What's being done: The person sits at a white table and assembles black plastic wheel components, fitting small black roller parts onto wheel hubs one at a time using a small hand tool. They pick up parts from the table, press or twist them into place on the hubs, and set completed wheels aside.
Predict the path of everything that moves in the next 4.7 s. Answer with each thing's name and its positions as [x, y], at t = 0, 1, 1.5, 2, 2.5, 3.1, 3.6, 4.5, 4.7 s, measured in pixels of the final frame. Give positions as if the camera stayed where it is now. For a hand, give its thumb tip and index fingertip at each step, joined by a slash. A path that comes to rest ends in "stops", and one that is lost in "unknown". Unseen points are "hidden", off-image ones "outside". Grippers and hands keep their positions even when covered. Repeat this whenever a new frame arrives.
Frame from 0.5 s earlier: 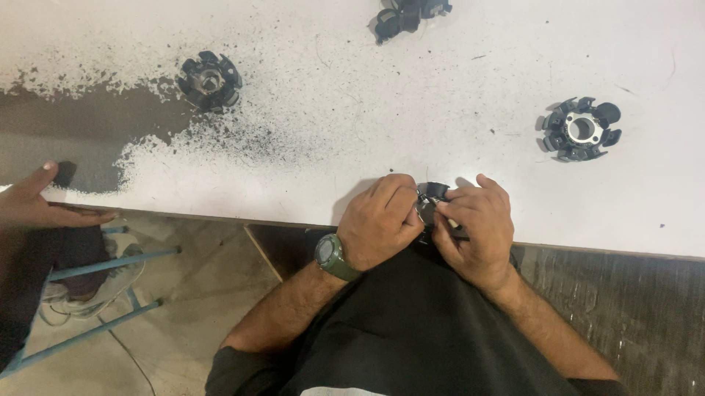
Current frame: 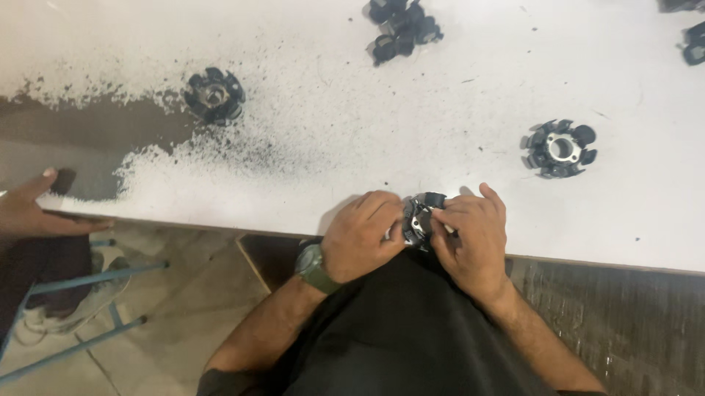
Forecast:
black wheel hub with metal center: [422, 220] [549, 162] stops
black wheel hub with metal center: [214, 96] [221, 97] [360, 162] [388, 209] [401, 211] [415, 211] [405, 209] [410, 215] [410, 215]
small blade tool with taped handle: [447, 227] [472, 193] [482, 199] [479, 209] [478, 209] [448, 211] [441, 214] [437, 228] [435, 227]
left hand: [394, 223]/[395, 213] [259, 123]/[179, 54] [372, 194]/[346, 107] [377, 246]/[386, 164] [421, 251]/[396, 172] [419, 220]/[409, 209] [379, 198]/[375, 184] [407, 218]/[404, 208] [407, 219]/[404, 209]
right hand: [438, 219]/[442, 211] [476, 202]/[482, 189] [482, 204]/[489, 193] [478, 212]/[486, 205] [477, 213]/[487, 203] [448, 216]/[458, 208] [435, 216]/[444, 203] [426, 226]/[432, 215] [425, 225]/[430, 214]

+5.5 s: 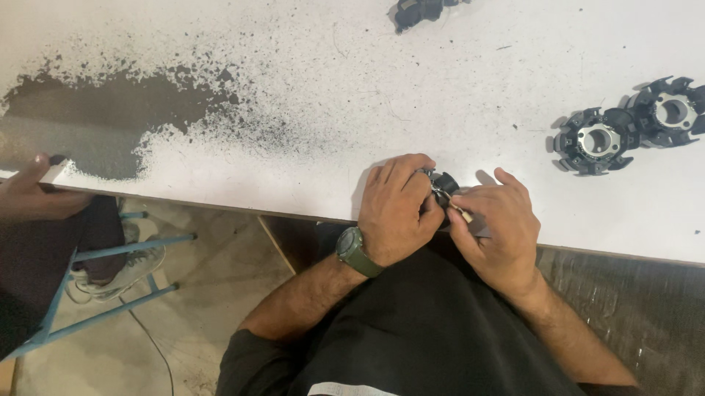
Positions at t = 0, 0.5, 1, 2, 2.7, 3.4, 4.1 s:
black wheel hub with metal center: [433, 194] [429, 199] [426, 200] [434, 207] [436, 203] [525, 181] [592, 178]
small blade tool with taped handle: [458, 209] [459, 209] [464, 201] [458, 219] [459, 214] [503, 103] [503, 103]
left hand: [429, 197]/[425, 193] [425, 193]/[419, 183] [414, 194]/[418, 181] [416, 200]/[416, 191] [415, 201]/[413, 194] [343, 164]/[336, 152] [345, 165]/[338, 155]
right hand: [451, 209]/[457, 198] [453, 207]/[457, 197] [454, 198]/[463, 188] [445, 212]/[452, 208] [452, 206]/[456, 202] [489, 210]/[512, 193] [551, 211]/[587, 196]

